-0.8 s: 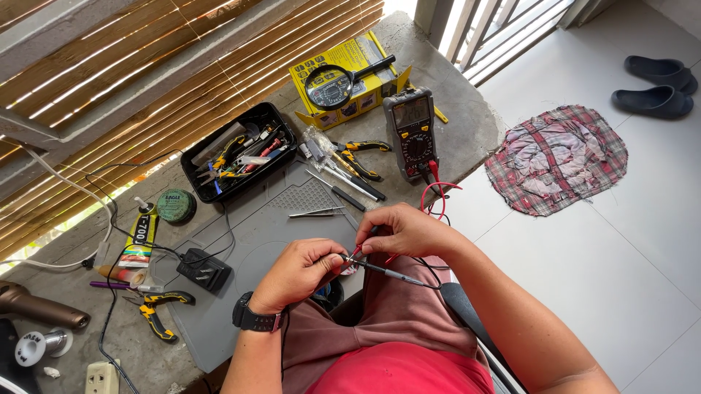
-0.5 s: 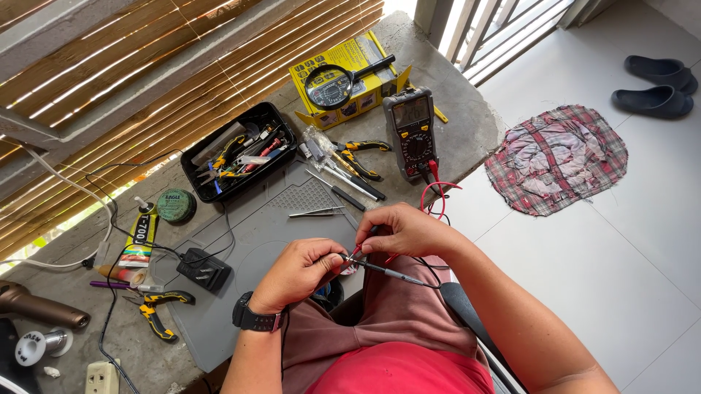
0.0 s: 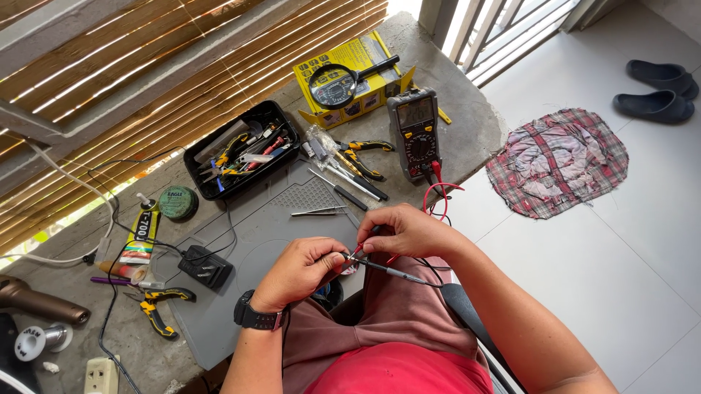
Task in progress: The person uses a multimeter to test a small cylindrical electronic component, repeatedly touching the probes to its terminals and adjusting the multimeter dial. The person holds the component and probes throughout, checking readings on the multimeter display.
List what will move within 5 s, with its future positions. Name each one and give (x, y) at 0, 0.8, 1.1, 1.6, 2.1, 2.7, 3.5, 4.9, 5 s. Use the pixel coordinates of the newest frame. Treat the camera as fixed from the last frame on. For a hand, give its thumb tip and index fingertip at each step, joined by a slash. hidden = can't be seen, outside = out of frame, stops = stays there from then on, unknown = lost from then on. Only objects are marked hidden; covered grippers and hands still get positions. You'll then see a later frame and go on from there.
red multimeter probe: (364, 243) (356, 240) (407, 168) (342, 220) (329, 243) (332, 247) (312, 227) (304, 199) (304, 199)
black multimeter probe: (392, 271) (375, 261) (354, 228) (324, 212) (310, 233) (312, 246) (318, 286) (322, 268) (322, 262)
small cylindrical barrel plug: (347, 257) (339, 253) (320, 233) (285, 231) (287, 229) (285, 238) (300, 254) (301, 238) (301, 237)
left hand: (346, 255)/(348, 268) (336, 255)/(340, 265) (314, 236)/(325, 239) (281, 237)/(294, 236) (282, 237)/(291, 230) (291, 236)/(294, 233) (320, 254)/(313, 255) (306, 226)/(319, 241) (304, 225)/(320, 240)
right hand: (360, 253)/(359, 246) (358, 248)/(354, 243) (397, 183)/(391, 159) (331, 213)/(318, 208) (308, 241)/(300, 231) (316, 249)/(307, 230) (312, 230)/(309, 226) (323, 272)/(336, 250) (326, 270)/(336, 248)

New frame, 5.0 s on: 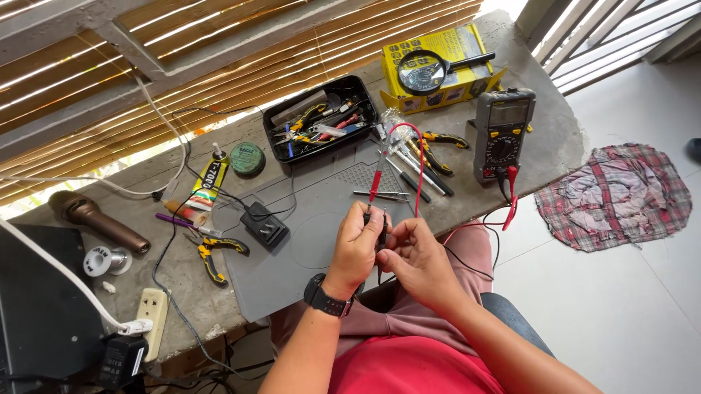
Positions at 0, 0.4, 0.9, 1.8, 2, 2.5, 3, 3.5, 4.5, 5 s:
red multimeter probe: (377, 180) (388, 176) (400, 173) stops
black multimeter probe: (381, 245) (404, 224) (422, 226) stops
small cylindrical barrel plug: (367, 217) (373, 213) (385, 211) stops
left hand: (372, 205)/(384, 223) (378, 218)/(389, 227) (388, 210)/(401, 222) (396, 211)/(404, 218) stops
right hand: (382, 253)/(394, 235) (408, 233)/(401, 216) (419, 224)/(410, 213) stops

